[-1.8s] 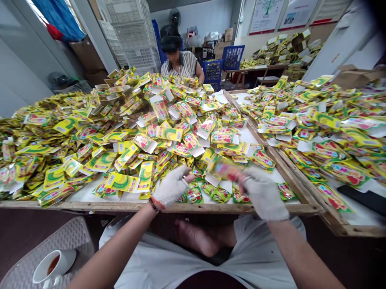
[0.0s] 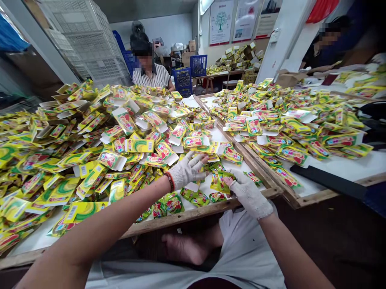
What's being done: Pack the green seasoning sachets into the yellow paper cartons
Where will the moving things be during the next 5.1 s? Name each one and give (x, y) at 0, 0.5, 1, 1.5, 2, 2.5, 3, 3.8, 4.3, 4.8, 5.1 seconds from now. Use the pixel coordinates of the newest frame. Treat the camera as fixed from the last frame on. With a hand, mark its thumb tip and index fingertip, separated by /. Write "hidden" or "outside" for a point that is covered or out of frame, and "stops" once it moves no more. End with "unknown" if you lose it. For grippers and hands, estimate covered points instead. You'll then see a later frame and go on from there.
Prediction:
yellow paper carton: (199, 166) (194, 191) (195, 199) (193, 196) (192, 200) (191, 196) hidden hidden hidden hidden hidden
yellow paper carton: (117, 192) (117, 192) (117, 192) (117, 192) (117, 192) (117, 192) (117, 192) (117, 192) (130, 192) (145, 193) (155, 194)
bunch of green seasoning sachets: (222, 183) (213, 187) (207, 193) (204, 193) hidden hidden hidden hidden hidden hidden hidden
bunch of green seasoning sachets: hidden hidden hidden hidden hidden hidden hidden (183, 195) (183, 206) (183, 199) (185, 199)
left hand: (195, 173)/(205, 173) (191, 200)/(188, 182) (192, 211)/(191, 193) (191, 207)/(189, 190) (188, 210)/(189, 192) (175, 189)/(177, 187) (157, 178)/(157, 179) (182, 195)/(174, 194) (120, 199)/(132, 189) (134, 194)/(140, 188) (143, 182)/(148, 165)
right hand: (224, 177)/(220, 174) (212, 181)/(211, 175) (208, 188)/(207, 188) (205, 189)/(201, 185) (196, 203)/(198, 208) (201, 187)/(204, 194) (200, 178)/(204, 176) (187, 193)/(186, 186) (178, 206)/(178, 198) (180, 201)/(182, 191) (184, 195)/(185, 189)

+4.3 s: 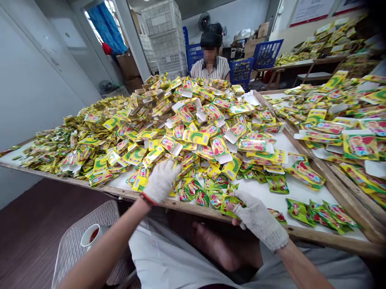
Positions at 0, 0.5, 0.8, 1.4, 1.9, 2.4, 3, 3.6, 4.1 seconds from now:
yellow paper carton: (183, 176) (199, 180) (211, 183) (212, 182) (220, 201) (228, 206) (229, 202) (232, 207) hidden
bunch of green seasoning sachets: (231, 206) (234, 199) (236, 200) (240, 195) (242, 197) (242, 202) hidden hidden hidden
left hand: (176, 176)/(185, 170) (186, 175)/(192, 173) (200, 168)/(207, 154) (218, 189)/(205, 166) (215, 213)/(224, 185) (223, 220)/(233, 194) (226, 214)/(232, 187) (233, 209)/(229, 204) (181, 184)/(186, 180)
right hand: (227, 203)/(225, 195) (232, 199)/(232, 190) (237, 196)/(236, 189) (241, 190)/(241, 187) (244, 192)/(242, 188) (244, 197)/(240, 195) (243, 206)/(234, 203) (243, 207)/(249, 218) unknown

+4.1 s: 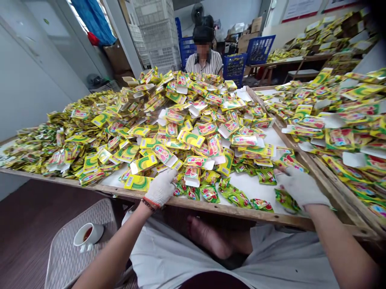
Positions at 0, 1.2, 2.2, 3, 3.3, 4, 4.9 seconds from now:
yellow paper carton: (198, 162) (198, 162) (210, 192) (219, 196) (218, 196) (217, 195) hidden
bunch of green seasoning sachets: hidden (219, 190) (231, 193) (234, 195) hidden hidden hidden
left hand: (174, 179)/(179, 176) (219, 192)/(212, 193) (202, 197)/(210, 180) (205, 203)/(215, 186) (205, 204)/(216, 186) (214, 191)/(212, 188) (168, 178)/(174, 175)

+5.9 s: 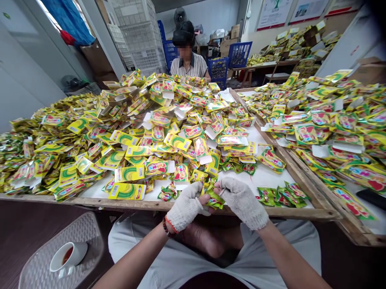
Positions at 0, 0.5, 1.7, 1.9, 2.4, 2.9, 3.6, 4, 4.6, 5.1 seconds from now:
yellow paper carton: (182, 175) (182, 175) (204, 190) (207, 194) (206, 192) (208, 197) (209, 195) (216, 199) (211, 197) hidden
bunch of green seasoning sachets: (213, 195) (209, 193) (225, 183) (220, 189) (217, 189) (216, 195) hidden hidden hidden hidden
left hand: (213, 195)/(212, 190) (214, 196)/(213, 185) (202, 200)/(202, 180) (204, 204)/(203, 185) (204, 202)/(205, 183) (203, 205)/(208, 186) (195, 200)/(205, 179) (207, 207)/(212, 180) (204, 190)/(201, 181) (200, 177)/(196, 172)
right hand: (217, 187)/(218, 191) (217, 189)/(218, 188) (226, 178)/(224, 183) (220, 184)/(220, 182) (219, 188)/(218, 191) (219, 193)/(221, 198) (219, 191)/(221, 199) (218, 202)/(221, 219) (225, 193)/(231, 203) (222, 184)/(214, 181)

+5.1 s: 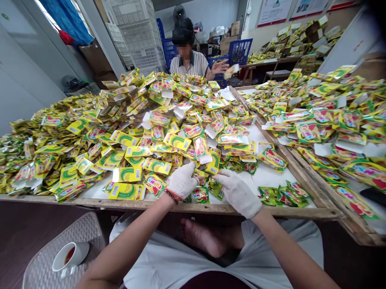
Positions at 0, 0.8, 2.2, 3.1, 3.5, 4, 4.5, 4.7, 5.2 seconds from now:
yellow paper carton: (155, 185) (155, 185) (155, 185) (159, 186) (197, 193) (203, 192) (205, 193) (205, 195) (203, 191)
bunch of green seasoning sachets: (216, 188) (213, 195) (207, 188) (212, 190) (216, 191) (216, 192) (216, 191) (216, 193) hidden
left hand: (199, 176)/(195, 171) (213, 192)/(206, 194) (209, 188)/(205, 184) (158, 191)/(166, 177) (193, 202)/(196, 182) (200, 203)/(203, 181) (198, 202)/(207, 182) (196, 202)/(206, 182) (199, 201)/(204, 179)
right hand: (222, 183)/(214, 181) (217, 187)/(214, 186) (210, 186)/(211, 187) (210, 191)/(210, 183) (214, 188)/(215, 189) (218, 190)/(211, 183) (217, 188)/(216, 186) (220, 192)/(218, 187) (223, 186)/(223, 183)

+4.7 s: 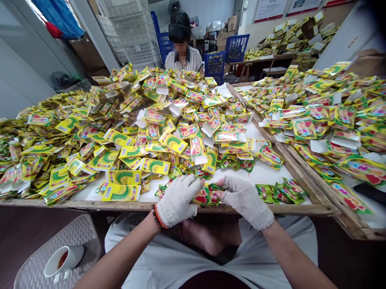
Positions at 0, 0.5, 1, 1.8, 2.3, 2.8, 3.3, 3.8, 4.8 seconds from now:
yellow paper carton: (202, 196) (200, 191) (207, 195) (285, 133) hidden hidden hidden hidden hidden
yellow paper carton: (173, 143) (173, 143) (173, 143) (173, 143) (173, 143) (173, 143) (173, 143) (173, 143) (167, 169)
bunch of green seasoning sachets: hidden hidden hidden (216, 193) (214, 192) (216, 192) (219, 194) (206, 184) (215, 184)
left hand: (193, 202)/(204, 181) (196, 201)/(202, 178) (205, 205)/(210, 183) (172, 179)/(171, 178) (173, 182)/(172, 177) (183, 177)/(180, 175) (188, 175)/(186, 174) (197, 186)/(191, 185) (176, 181)/(178, 170)
right hand: (218, 191)/(216, 186) (221, 185)/(221, 182) (211, 198)/(218, 196) (294, 163)/(305, 158) (215, 190)/(214, 180) (219, 191)/(217, 182) (221, 189)/(219, 187) (215, 179)/(218, 180) (214, 183)/(215, 178)

